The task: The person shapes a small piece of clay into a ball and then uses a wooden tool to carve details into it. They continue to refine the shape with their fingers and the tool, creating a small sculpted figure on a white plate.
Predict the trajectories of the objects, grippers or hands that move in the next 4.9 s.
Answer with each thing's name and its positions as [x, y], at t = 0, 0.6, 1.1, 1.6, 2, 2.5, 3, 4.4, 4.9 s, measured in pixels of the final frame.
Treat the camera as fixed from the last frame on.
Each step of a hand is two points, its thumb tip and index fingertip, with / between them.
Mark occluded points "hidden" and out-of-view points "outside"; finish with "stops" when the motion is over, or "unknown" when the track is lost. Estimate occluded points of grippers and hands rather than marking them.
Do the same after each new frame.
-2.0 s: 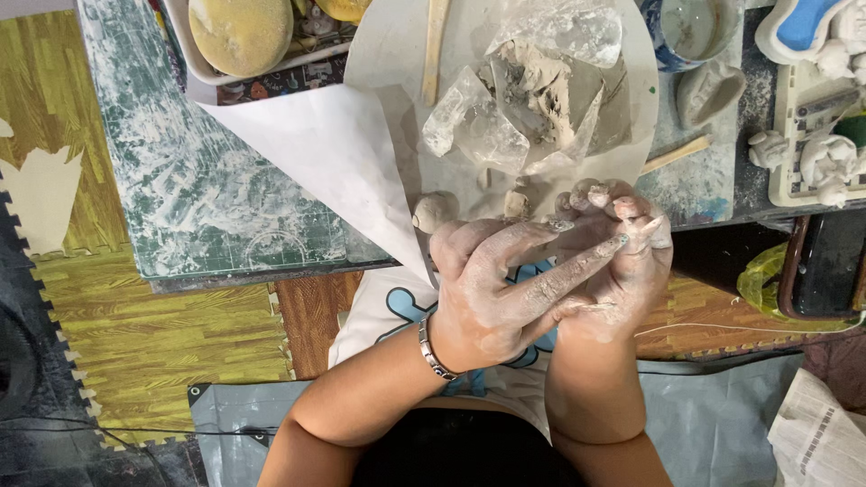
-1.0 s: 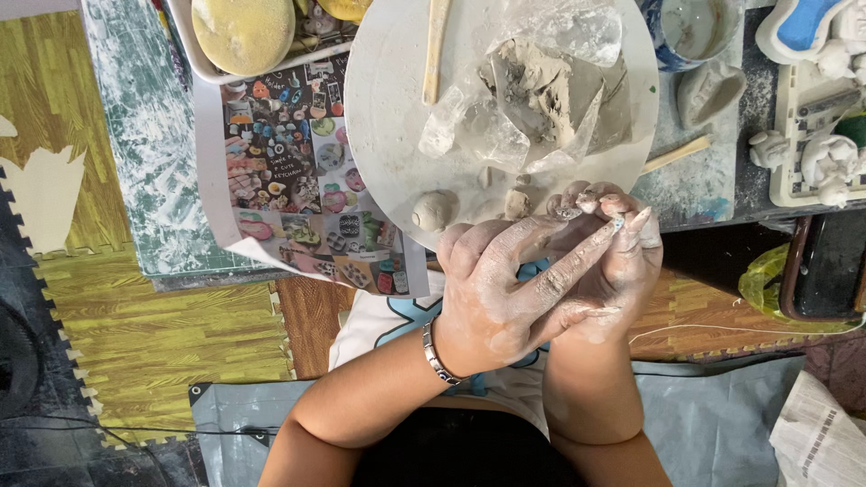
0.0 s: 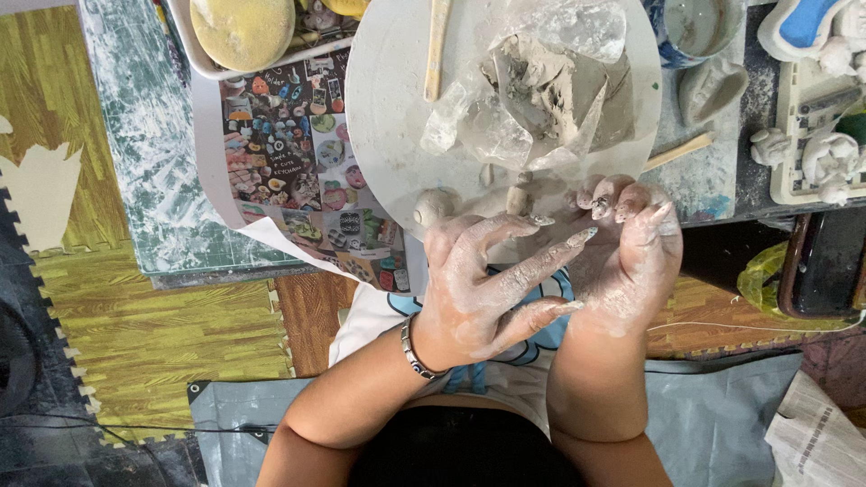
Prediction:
left hand: [568, 312]/[568, 243] [515, 298]/[510, 250] [484, 291]/[495, 265] [385, 249]/[392, 228] [356, 250]/[387, 217] [326, 261]/[420, 152] [318, 250]/[385, 148] [346, 219]/[443, 140] [345, 194]/[448, 115]
right hand: [657, 222]/[625, 211] [674, 207]/[619, 234] [617, 241]/[607, 246] [638, 246]/[607, 239] [530, 253]/[526, 234] [455, 304]/[449, 274] [445, 378]/[439, 294] [479, 297]/[529, 198] [493, 279]/[509, 239]

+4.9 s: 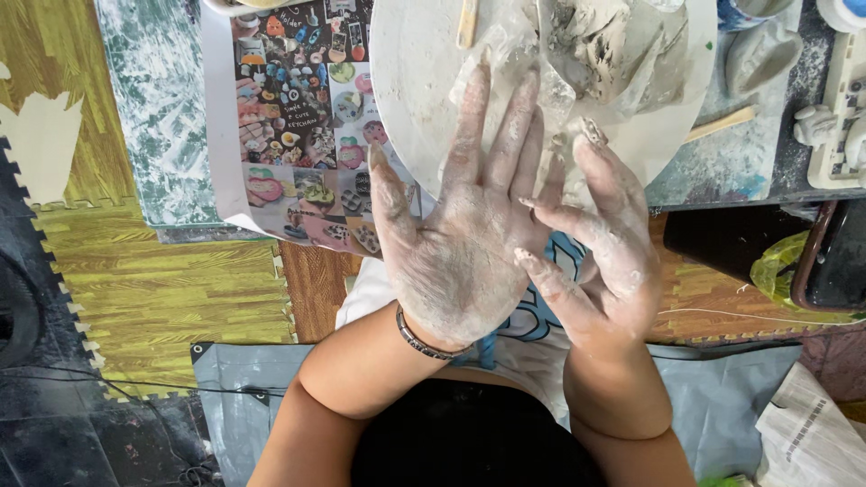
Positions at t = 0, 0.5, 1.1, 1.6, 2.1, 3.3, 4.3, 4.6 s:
tiny bit of gray clay: hidden hidden [529, 240] [557, 238] [551, 248] [547, 239] hidden hidden
left hand: [366, 155]/[483, 71] [367, 193]/[483, 99] [394, 206]/[489, 115] [400, 200]/[509, 113] [398, 202]/[499, 108] [450, 227]/[492, 108] [362, 226]/[455, 96] [349, 243]/[462, 106]
right hand: [520, 255]/[542, 212] [516, 265]/[538, 216] [524, 226]/[545, 208] [548, 248]/[547, 242] [545, 263]/[552, 260] [546, 244]/[556, 252] [543, 336]/[515, 255] [541, 352]/[530, 246]

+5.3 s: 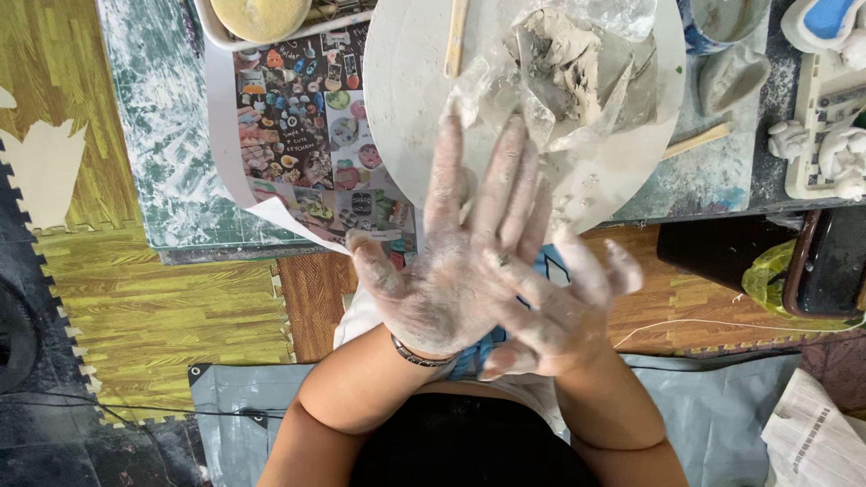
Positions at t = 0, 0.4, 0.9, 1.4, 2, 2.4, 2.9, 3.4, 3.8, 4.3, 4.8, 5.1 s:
tiny bit of gray clay: hidden hidden hidden hidden hidden [515, 246] [495, 270] hidden hidden hidden hidden hidden
left hand: [347, 239]/[450, 121] [337, 233]/[436, 119] [335, 211]/[435, 110] [337, 201]/[441, 108] [339, 200]/[445, 110] [343, 192]/[444, 104] [362, 209]/[458, 119] [449, 240]/[437, 185] [461, 226]/[447, 167] [465, 226]/[447, 176] [476, 234]/[456, 184] [481, 237]/[459, 192]
right hand: [490, 376]/[491, 298] [511, 377]/[533, 303] [510, 371]/[539, 315] [509, 382]/[518, 327] [514, 375]/[565, 323] [541, 324]/[606, 238] [506, 274]/[566, 211] [586, 219]/[645, 197] [492, 225]/[498, 199] [493, 224]/[499, 190] [501, 220]/[504, 192] [632, 156]/[664, 115]

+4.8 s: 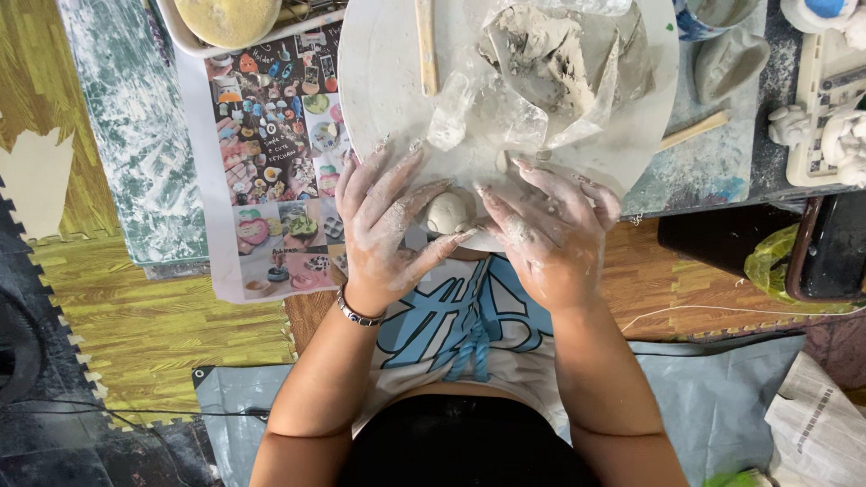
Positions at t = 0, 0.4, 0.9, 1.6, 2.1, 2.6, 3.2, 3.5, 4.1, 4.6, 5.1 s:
pointed wooden sculpting tool: [694, 130] [694, 130] [694, 130] [694, 130] [699, 114] [705, 128] [706, 196] [563, 234] [465, 199] [466, 215] [400, 259]
left hand: [462, 234]/[438, 185] [467, 237]/[441, 193] [463, 234]/[433, 182] [475, 228]/[434, 174] [485, 240]/[451, 180] [486, 241]/[453, 183] [485, 242]/[457, 182] [488, 245]/[461, 183] [488, 242]/[458, 181] [484, 241]/[460, 181] [470, 229]/[460, 180]
right hand: [487, 219]/[487, 190] [613, 148]/[642, 103] [769, 29]/outside [641, 130]/[742, 104] [703, 124]/[777, 113] [722, 134]/[752, 110] [700, 164]/[700, 159] [616, 232]/[612, 215] [500, 204]/[505, 202] [492, 208]/[498, 212] [439, 217]/[466, 223]

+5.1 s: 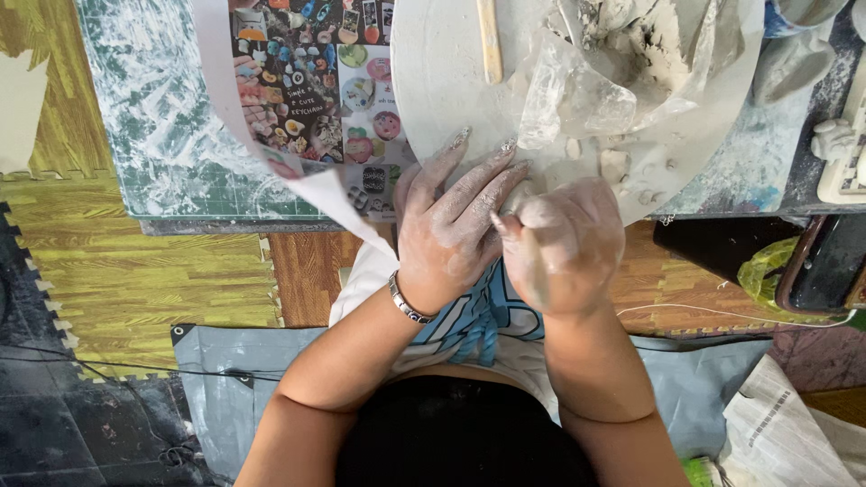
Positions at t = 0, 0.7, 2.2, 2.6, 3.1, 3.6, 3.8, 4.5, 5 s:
pointed wooden sculpting tool: [533, 264] [731, 190] [699, 244] [685, 237] [667, 226] [667, 250] [748, 223] [822, 144] [822, 144]
left hand: [516, 221]/[517, 167] [534, 232]/[514, 167] stops
right hand: [497, 206]/[525, 215] [658, 190]/[646, 178] [614, 224]/[596, 209] [599, 212]/[583, 211] [579, 204]/[577, 201] [593, 224]/[589, 208] [714, 215]/[739, 176] [757, 149]/[785, 137] [559, 210]/[567, 181]

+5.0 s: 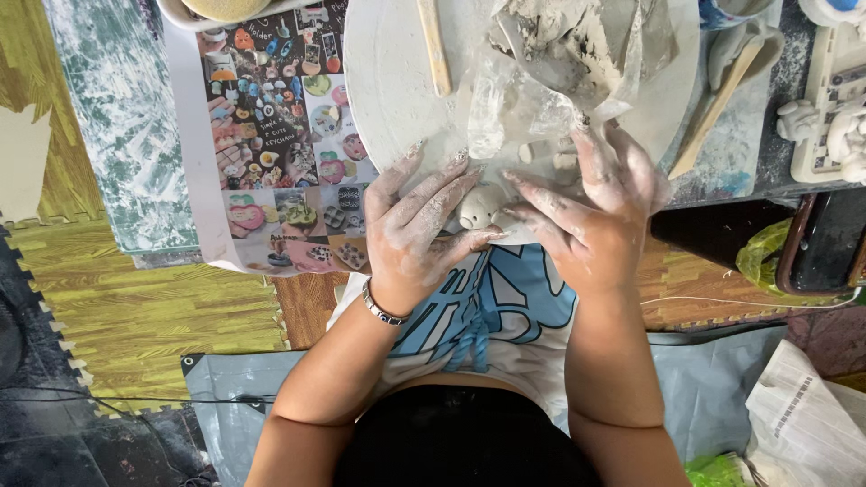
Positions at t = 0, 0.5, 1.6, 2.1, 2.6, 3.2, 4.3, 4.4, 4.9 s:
left hand: [497, 233]/[470, 173] [495, 232]/[469, 173] [491, 253]/[468, 192] [500, 259]/[472, 193] [491, 247]/[463, 188] [489, 249]/[466, 195] [486, 244]/[469, 192] [487, 242]/[467, 192] [484, 237]/[467, 187]
right hand: [522, 208]/[524, 180] [527, 204]/[522, 189] outside outside outside [469, 251]/[470, 228] [471, 252]/[473, 228] [475, 248]/[480, 223] [474, 268]/[473, 232]

